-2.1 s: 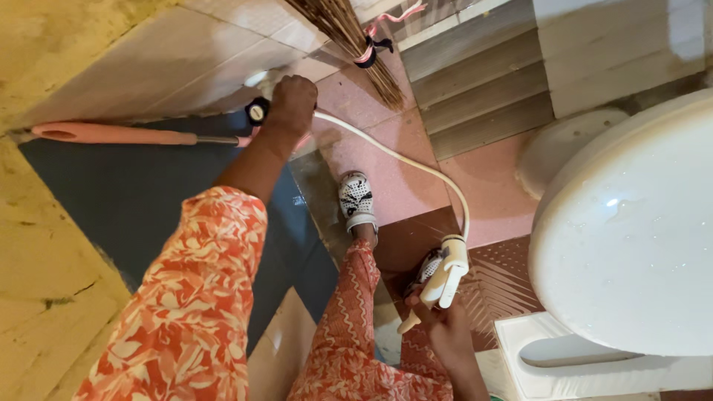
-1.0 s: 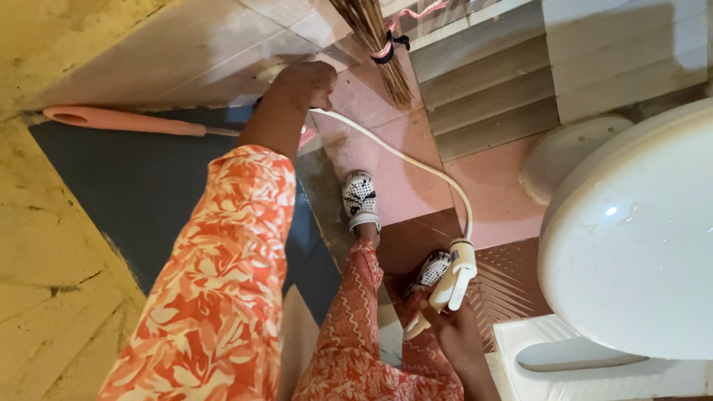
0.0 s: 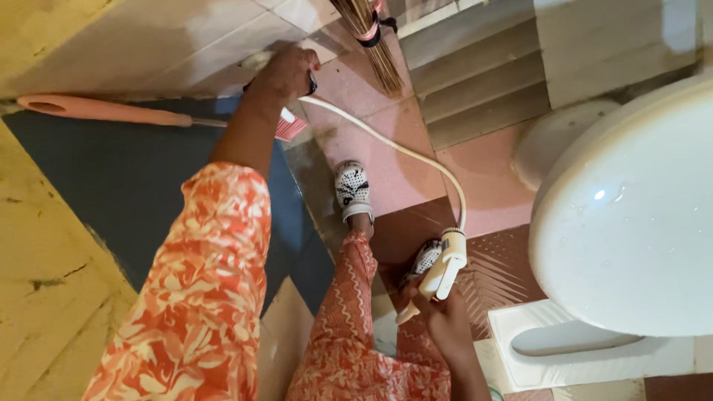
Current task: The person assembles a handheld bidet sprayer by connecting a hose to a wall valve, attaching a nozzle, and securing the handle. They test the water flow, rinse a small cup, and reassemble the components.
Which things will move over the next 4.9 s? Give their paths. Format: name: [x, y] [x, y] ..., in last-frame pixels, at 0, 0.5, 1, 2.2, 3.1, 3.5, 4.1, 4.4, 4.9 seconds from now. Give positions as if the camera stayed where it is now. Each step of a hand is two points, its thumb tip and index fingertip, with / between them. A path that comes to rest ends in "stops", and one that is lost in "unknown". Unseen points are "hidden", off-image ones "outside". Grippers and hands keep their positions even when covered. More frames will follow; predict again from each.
white bidet sprayer head: [444, 268] [466, 274] outside hidden hidden hidden hidden hidden hidden
white flexible hose with connector: [412, 154] [420, 162] outside hidden hidden hidden hidden hidden hidden
black valve knob: [309, 82] [288, 101] [239, 146] stops
left hand: [302, 83]/[306, 78] [306, 90]/[309, 75] outside unknown
right hand: [413, 294]/[415, 287] [427, 297]/[432, 290] outside unknown

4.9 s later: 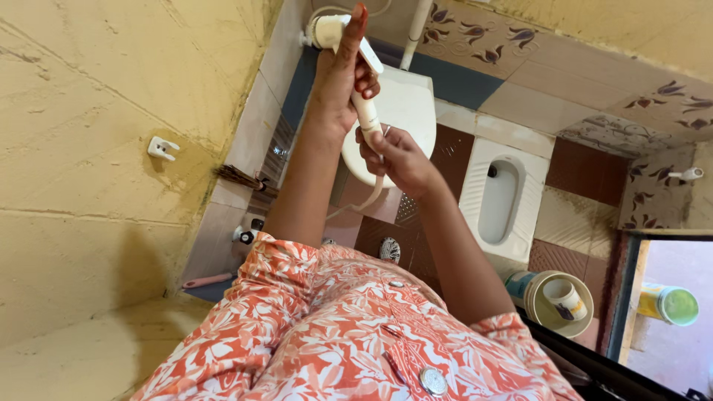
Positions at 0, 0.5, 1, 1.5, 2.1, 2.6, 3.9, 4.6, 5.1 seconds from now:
white bidet sprayer head: [354, 67] [374, 82] [363, 74] [370, 123] [398, 112] [554, 151] [463, 192] stops
white flexible hose with connector: [371, 198] [369, 203] [369, 206] [378, 179] [402, 196] [447, 209] [488, 206] [444, 212] [488, 190]
left hand: [355, 26]/[359, 57] [389, 66]/[385, 66] [369, 71]/[342, 79] [365, 113]/[371, 120] [405, 108]/[404, 115] [542, 179]/[545, 115] [481, 188]/[482, 189] [473, 191]/[479, 191] [478, 183]/[477, 186]
right hand: [374, 129]/[359, 139] [384, 139]/[399, 124] [400, 141]/[407, 132] [383, 153]/[386, 143] [415, 176]/[417, 165] [468, 197]/[476, 188] [501, 199]/[516, 189] [489, 199]/[510, 192] [501, 195]/[521, 181]

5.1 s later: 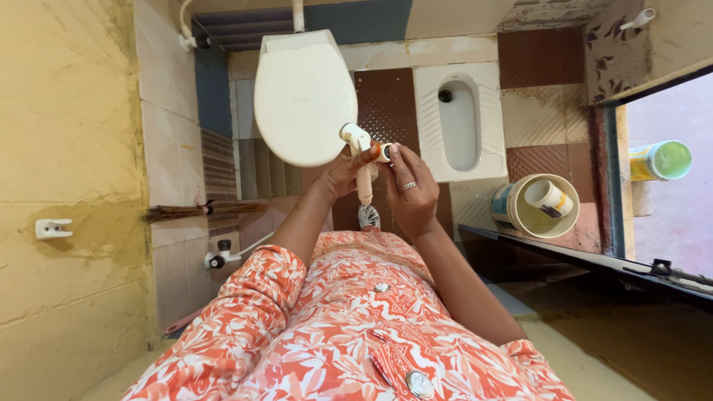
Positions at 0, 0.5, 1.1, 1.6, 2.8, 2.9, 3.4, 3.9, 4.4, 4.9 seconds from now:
white bidet sprayer head: [361, 160] [364, 158] [373, 155] [433, 155] [446, 160] [444, 161] [438, 166] [411, 163] [401, 167] [403, 176]
white flexible hose with connector: [379, 158] [349, 202] [356, 191] [449, 155] [450, 185] [449, 184] [395, 164] [367, 165] [352, 167] [361, 167]
small white plastic cup with yellow label: [548, 198] [548, 198] [548, 198] [548, 198] [564, 193] [564, 193] [530, 142] [485, 160] [431, 177] [433, 209]
left hand: [374, 150]/[379, 151] [376, 139]/[381, 141] [384, 135]/[392, 142] [452, 137]/[451, 150] [453, 146]/[457, 155] [452, 149]/[455, 157] [449, 162]/[448, 167] [422, 151]/[423, 152] [410, 157]/[414, 163] [417, 172]/[417, 173]
right hand: [384, 164]/[390, 146] [390, 155]/[396, 140] [409, 155]/[413, 142] [500, 188]/[501, 193] [545, 202]/[547, 203] [543, 200]/[546, 200] [498, 154]/[504, 150] [470, 174]/[473, 171] [419, 193]/[423, 191] [414, 219]/[419, 219]

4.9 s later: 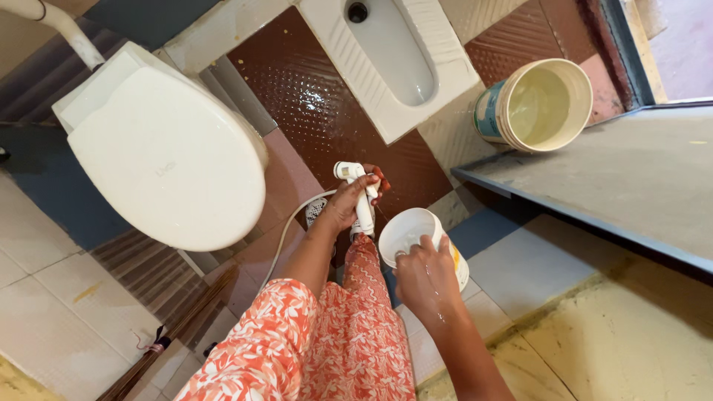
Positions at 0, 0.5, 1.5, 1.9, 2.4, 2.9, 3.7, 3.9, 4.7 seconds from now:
white bidet sprayer head: [359, 193] [356, 201] [336, 217] [330, 223] [310, 199] [291, 188] [310, 190] [308, 197] [243, 232]
white flexible hose with connector: [292, 217] [297, 230] [287, 239] [280, 211] [266, 198] [227, 245] [250, 288] [240, 324] [222, 311]
small white plastic cup with yellow label: [421, 245] [420, 253] [345, 175] [188, 172] [218, 178] stops
left hand: [376, 178]/[378, 175] [357, 171]/[375, 179] [323, 182]/[336, 178] [313, 195]/[331, 191] [296, 174]/[314, 171] [279, 167]/[293, 159] [290, 157]/[306, 156] [283, 167]/[299, 164] [273, 222]/[272, 196]
right hand: [399, 273]/[407, 267] [408, 289]/[415, 281] [340, 221]/[333, 213] [209, 207]/[207, 205] [211, 177]/[222, 172] [202, 176]/[204, 192] [310, 179]/[309, 174] [310, 185]/[308, 179] [304, 224]/[305, 214]

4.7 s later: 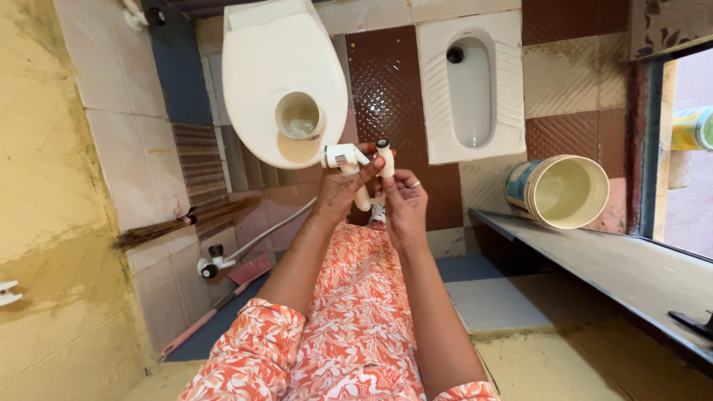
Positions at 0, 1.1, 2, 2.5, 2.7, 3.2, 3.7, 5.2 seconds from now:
white bidet sprayer head: [349, 163] [353, 201] [355, 182] [349, 192] [343, 197] [301, 209] [280, 213] [343, 172]
white flexible hose with connector: [299, 213] [287, 195] [295, 197] [299, 198] [290, 197] [267, 197] [262, 188] [296, 216]
left hand: [379, 164]/[379, 148] [385, 210]/[384, 183] [377, 173]/[379, 161] [368, 183]/[369, 182] [358, 188]/[360, 188] [310, 196]/[317, 194] [287, 205]/[291, 202] [368, 168]/[369, 168]
right hand: [385, 180]/[386, 174] [391, 209]/[391, 191] [380, 193]/[384, 194] [367, 200]/[366, 209] [349, 205]/[358, 212] [308, 134]/[308, 132] [297, 130]/[297, 136] [372, 161]/[370, 152]

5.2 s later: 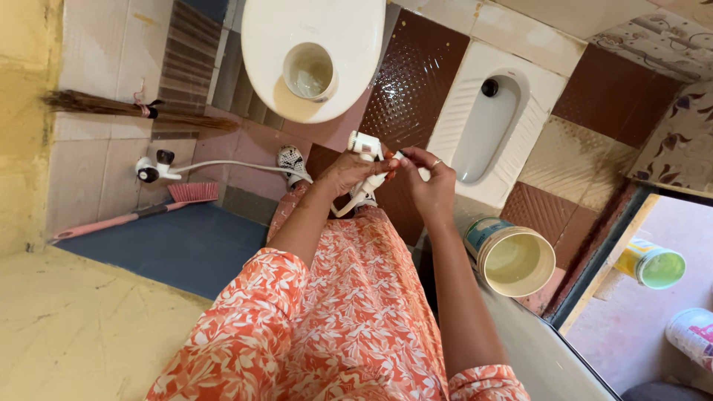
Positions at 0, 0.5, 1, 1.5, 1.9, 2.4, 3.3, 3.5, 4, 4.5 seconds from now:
white bidet sprayer head: [365, 154] [350, 164] [257, 205] [235, 184] [215, 187] [198, 189] [195, 186] [200, 185] [231, 205] [289, 200]
white flexible hose with connector: [292, 170] [289, 188] [273, 195] [251, 189] [245, 172] [230, 176] [229, 175] [232, 181] [258, 220] [286, 237]
black valve knob: [165, 157] [165, 157] [165, 157] [165, 157] [165, 157] [198, 126] [176, 141] stops
left hand: [395, 166]/[392, 164] [377, 156]/[372, 148] [266, 180]/[269, 184] [233, 175]/[245, 172] [209, 169]/[219, 165] [195, 174]/[208, 165] [203, 174]/[213, 171] [210, 174]/[218, 172] [252, 199]/[254, 197] [309, 213]/[307, 204]
right hand: [405, 162]/[408, 152] [383, 154]/[365, 148] [310, 181]/[307, 186] [218, 166]/[224, 163] [199, 126]/[214, 136] [196, 124]/[204, 120] [212, 155]/[207, 154] [214, 151]/[210, 151] [255, 188]/[250, 179] [332, 195]/[332, 188]

